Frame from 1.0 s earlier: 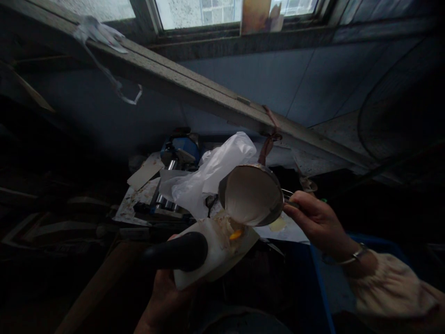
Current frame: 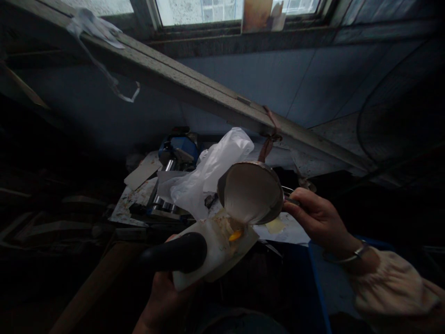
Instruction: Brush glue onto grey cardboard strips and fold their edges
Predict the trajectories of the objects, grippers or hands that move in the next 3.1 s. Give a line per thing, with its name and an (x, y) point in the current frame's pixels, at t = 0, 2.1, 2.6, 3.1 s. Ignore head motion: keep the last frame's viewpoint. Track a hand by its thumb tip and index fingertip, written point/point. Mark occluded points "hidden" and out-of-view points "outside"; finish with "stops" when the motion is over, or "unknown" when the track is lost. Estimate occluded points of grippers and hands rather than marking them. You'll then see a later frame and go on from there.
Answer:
right hand: (284, 205)/(290, 213) (282, 196)/(287, 206) (276, 201)/(279, 210) (273, 202)/(276, 210)

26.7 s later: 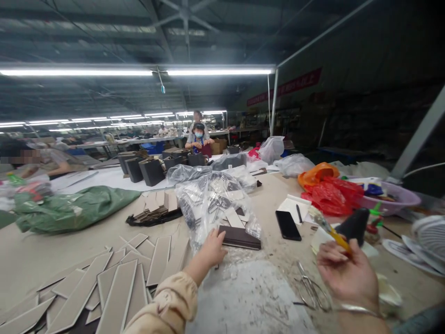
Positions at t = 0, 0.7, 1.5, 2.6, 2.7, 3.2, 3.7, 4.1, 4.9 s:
yellow-handled glue brush: (332, 233) (319, 241) (338, 256) (252, 309) (251, 310) (254, 309) (278, 297) (292, 293) (259, 314)
grey cardboard strip with dark backing: (240, 237) (242, 236) (243, 290) (247, 322) (246, 322) (248, 322) (254, 316) (255, 317) (249, 318)
left hand: (225, 253)/(225, 233) (228, 247)/(231, 232) (225, 287)/(222, 298) outside stops
right hand: (344, 242)/(345, 249) (337, 247)/(332, 250) (364, 261)/(351, 263) (254, 300)/(254, 304) (252, 300)/(253, 304) (255, 298)/(257, 304) (277, 288)/(280, 296) (290, 284)/(294, 292) (257, 305)/(259, 311)

